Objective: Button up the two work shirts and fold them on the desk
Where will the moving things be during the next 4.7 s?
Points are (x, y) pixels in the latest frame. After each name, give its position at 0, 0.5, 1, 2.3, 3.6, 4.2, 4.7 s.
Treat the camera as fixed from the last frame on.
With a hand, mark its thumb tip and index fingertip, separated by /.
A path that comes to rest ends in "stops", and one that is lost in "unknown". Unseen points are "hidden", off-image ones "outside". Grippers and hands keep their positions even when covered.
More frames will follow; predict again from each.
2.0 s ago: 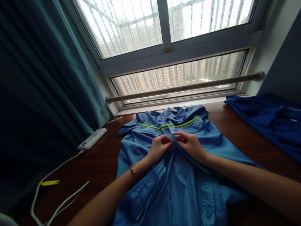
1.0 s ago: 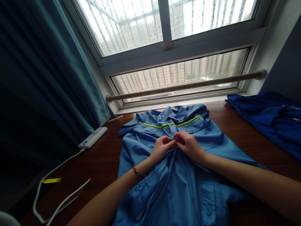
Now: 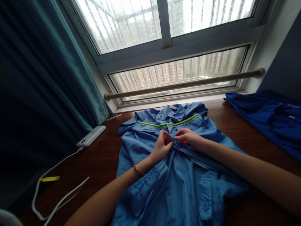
light blue work shirt with neon stripe: (173, 159) (174, 161) (174, 160) (170, 155) (169, 151) stops
left hand: (175, 142)/(169, 137) (177, 143)/(171, 136) (176, 143)/(172, 135) (162, 157)/(162, 155) (170, 144)/(171, 144) (173, 161)/(172, 155) (169, 139)/(166, 139)
right hand: (174, 138)/(177, 135) (174, 137)/(178, 134) (174, 136)/(178, 134) (184, 121)/(186, 115) (179, 139)/(170, 132) (178, 140)/(172, 128) (177, 138)/(172, 128)

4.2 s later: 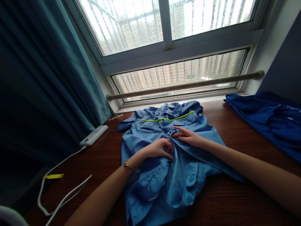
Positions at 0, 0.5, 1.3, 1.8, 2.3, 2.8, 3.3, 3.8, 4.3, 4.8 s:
left hand: (174, 160)/(173, 154) (170, 138)/(167, 139) (172, 144)/(174, 142) (173, 144)/(172, 147) (176, 140)/(175, 147) (174, 139)/(172, 142) (176, 141)/(174, 142) (166, 134)/(161, 130) (180, 154)/(176, 151) (178, 158)/(177, 153)
right hand: (179, 140)/(173, 128) (178, 137)/(173, 128) (175, 141)/(174, 133) (177, 142)/(176, 133) (178, 142)/(177, 139) (175, 140)/(176, 134) (175, 137)/(177, 135) (179, 150)/(177, 145) (180, 141)/(178, 143) (180, 147)/(180, 147)

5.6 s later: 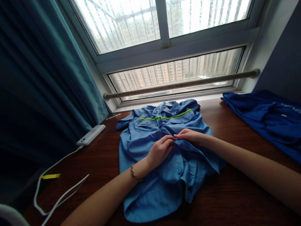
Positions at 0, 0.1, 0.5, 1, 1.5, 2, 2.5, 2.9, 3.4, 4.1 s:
left hand: (174, 147)/(177, 144) (174, 146)/(177, 143) (172, 144)/(174, 142) (171, 142)/(171, 140) (172, 144)/(171, 143) (172, 145)/(171, 142) (170, 144)/(167, 146) (167, 142)/(167, 144) (164, 139)/(163, 141) (154, 134)/(157, 129)
right hand: (175, 136)/(178, 143) (175, 137)/(179, 144) (180, 147)/(181, 144) (176, 137)/(173, 136) (174, 139)/(172, 140) (172, 143)/(173, 142) (171, 143)/(172, 140) (172, 142)/(171, 138) (172, 146)/(172, 150) (171, 158)/(166, 152)

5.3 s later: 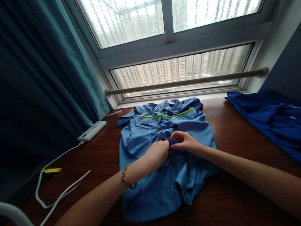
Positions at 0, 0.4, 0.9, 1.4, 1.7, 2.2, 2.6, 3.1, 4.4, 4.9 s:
light blue work shirt with neon stripe: (167, 151) (168, 151) (169, 150) (168, 151) (168, 151) (169, 151) (167, 150) (172, 149) (181, 169) (181, 173)
left hand: (168, 150)/(169, 151) (168, 145)/(171, 143) (170, 142)/(174, 132) (172, 145)/(170, 143) (171, 141)/(170, 143) (166, 141)/(168, 143) (160, 128)/(161, 127) (173, 153)/(171, 137) outside/(85, 212) unknown
right hand: (171, 148)/(171, 140) (172, 141)/(170, 140) (173, 140)/(172, 139) (173, 142)/(172, 142) (176, 141)/(173, 142) (176, 147)/(170, 145) (178, 139)/(173, 133) (237, 117)/(226, 115) outside unknown

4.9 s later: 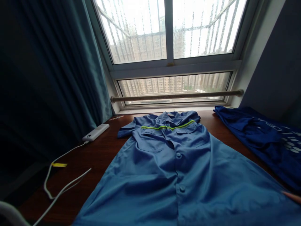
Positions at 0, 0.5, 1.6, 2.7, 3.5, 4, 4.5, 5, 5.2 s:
light blue work shirt with neon stripe: (176, 160) (176, 162) (173, 142) (172, 149) stops

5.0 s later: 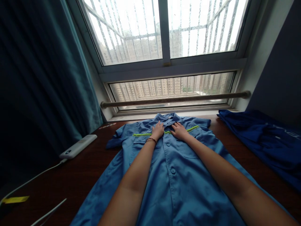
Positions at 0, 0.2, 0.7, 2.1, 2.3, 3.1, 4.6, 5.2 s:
left hand: (164, 127)/(163, 123) (164, 124)/(164, 124) (169, 127)/(167, 125) stops

